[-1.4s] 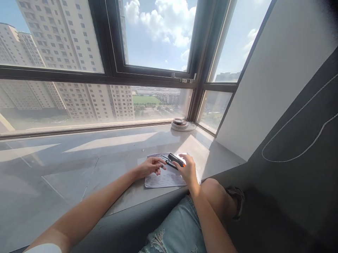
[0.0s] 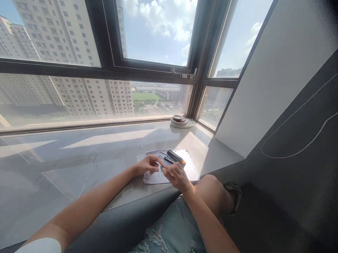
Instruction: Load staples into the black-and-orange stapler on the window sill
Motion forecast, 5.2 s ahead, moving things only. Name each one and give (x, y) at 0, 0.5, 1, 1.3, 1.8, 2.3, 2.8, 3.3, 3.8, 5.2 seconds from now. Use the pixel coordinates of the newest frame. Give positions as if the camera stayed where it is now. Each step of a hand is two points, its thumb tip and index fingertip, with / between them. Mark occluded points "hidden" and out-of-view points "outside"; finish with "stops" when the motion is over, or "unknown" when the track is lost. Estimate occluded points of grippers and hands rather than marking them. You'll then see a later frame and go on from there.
strip of staples: (162, 166) (189, 138) (193, 140) (190, 147) stops
strip of staples: (158, 164) (149, 151) (141, 145) (141, 147) (142, 143) (141, 145) (146, 142) (158, 152) stops
left hand: (159, 169)/(163, 166) (147, 145)/(148, 153) (138, 148)/(141, 144) (138, 149)/(143, 147) (139, 148)/(143, 145) (140, 148)/(143, 147) (145, 145)/(148, 144) (159, 156)/(159, 156) (159, 157)/(160, 156) (158, 154)/(160, 153)
right hand: (166, 171)/(161, 171) (191, 139)/(189, 141) (193, 141)/(191, 143) (191, 148)/(190, 150) (229, 128)/(225, 134) (235, 119)/(228, 134) (196, 146)/(193, 153) (175, 161)/(174, 154) (174, 165)/(171, 157) (173, 165)/(171, 157)

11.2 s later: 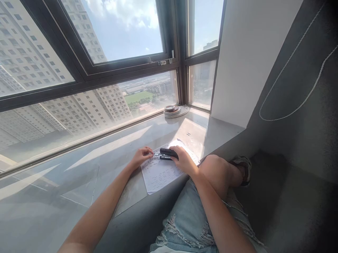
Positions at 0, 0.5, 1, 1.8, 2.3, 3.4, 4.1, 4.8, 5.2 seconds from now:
black-and-orange stapler: (168, 153) (169, 154) (168, 154) (169, 154) (169, 153) (183, 140) (185, 137) (184, 140) (184, 140)
handwritten paper sheets: (166, 169) (166, 169) (166, 169) (166, 169) (166, 169) (166, 169) (166, 169) (159, 167) (158, 166)
left hand: (154, 156)/(154, 155) (155, 157)/(157, 154) (155, 158)/(158, 154) (156, 159)/(160, 155) (155, 160)/(163, 158) (150, 151)/(153, 153) (148, 149)/(150, 152) (150, 152)/(152, 153) (150, 152)/(151, 153)
right hand: (172, 157)/(168, 150) (173, 157)/(169, 150) (173, 157)/(169, 150) (173, 157)/(168, 149) (173, 157)/(168, 150) (185, 141)/(180, 135) (188, 138)/(182, 135) (185, 142)/(180, 138) (187, 142)/(180, 139)

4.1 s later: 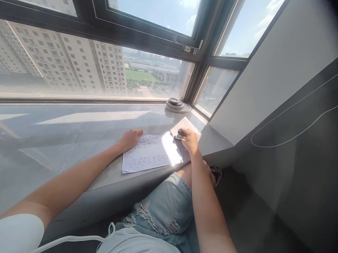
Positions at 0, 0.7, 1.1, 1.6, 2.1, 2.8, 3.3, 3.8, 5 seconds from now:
left hand: (141, 133)/(142, 137) (142, 136)/(143, 138) (142, 137)/(143, 138) (142, 136)/(143, 137) (142, 137)/(143, 138) (143, 138)/(143, 141) (143, 138)/(143, 141) (144, 139)/(143, 142) (145, 140)/(141, 144)
right hand: (183, 136)/(179, 131) (180, 138)/(176, 133) (182, 140)/(176, 134) (178, 141)/(174, 134) (175, 144)/(171, 141) (176, 143)/(172, 141) (177, 143)/(171, 133) (179, 135)/(173, 132) (178, 132)/(180, 132)

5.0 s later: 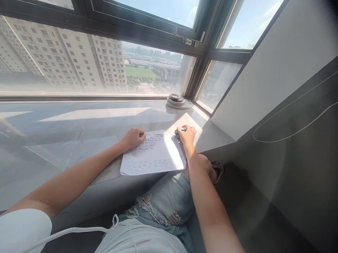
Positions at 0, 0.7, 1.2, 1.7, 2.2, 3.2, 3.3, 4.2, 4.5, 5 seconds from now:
right hand: (179, 128)/(181, 128) (179, 127)/(177, 132) (177, 127)/(176, 134) (179, 128)/(177, 135) (176, 128)/(176, 134) (176, 131)/(174, 134) (176, 131)/(175, 134) (176, 129)/(176, 130) (184, 125)/(181, 129) (188, 126)/(185, 125)

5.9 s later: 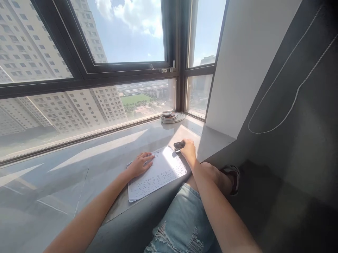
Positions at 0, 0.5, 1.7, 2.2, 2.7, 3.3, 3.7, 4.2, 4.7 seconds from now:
black-and-orange stapler: (179, 146) (179, 141) (167, 153) (180, 148) stops
handwritten paper sheets: (156, 173) (157, 171) (162, 168) (172, 162) (173, 160) stops
left hand: (153, 162)/(156, 156) (152, 159)/(154, 153) (146, 155)/(149, 152) (148, 156)/(149, 154) (147, 154)/(148, 153) (148, 157)/(148, 159) (149, 157)/(147, 158) (148, 158)/(148, 155) (148, 158)/(147, 159)
right hand: (185, 149)/(181, 145) (184, 144)/(183, 140) (172, 155)/(172, 152) (182, 151)/(183, 149) (191, 135)/(190, 140) (187, 139)/(185, 141) (185, 138)/(183, 141) (188, 137)/(185, 140) (186, 135)/(184, 135)

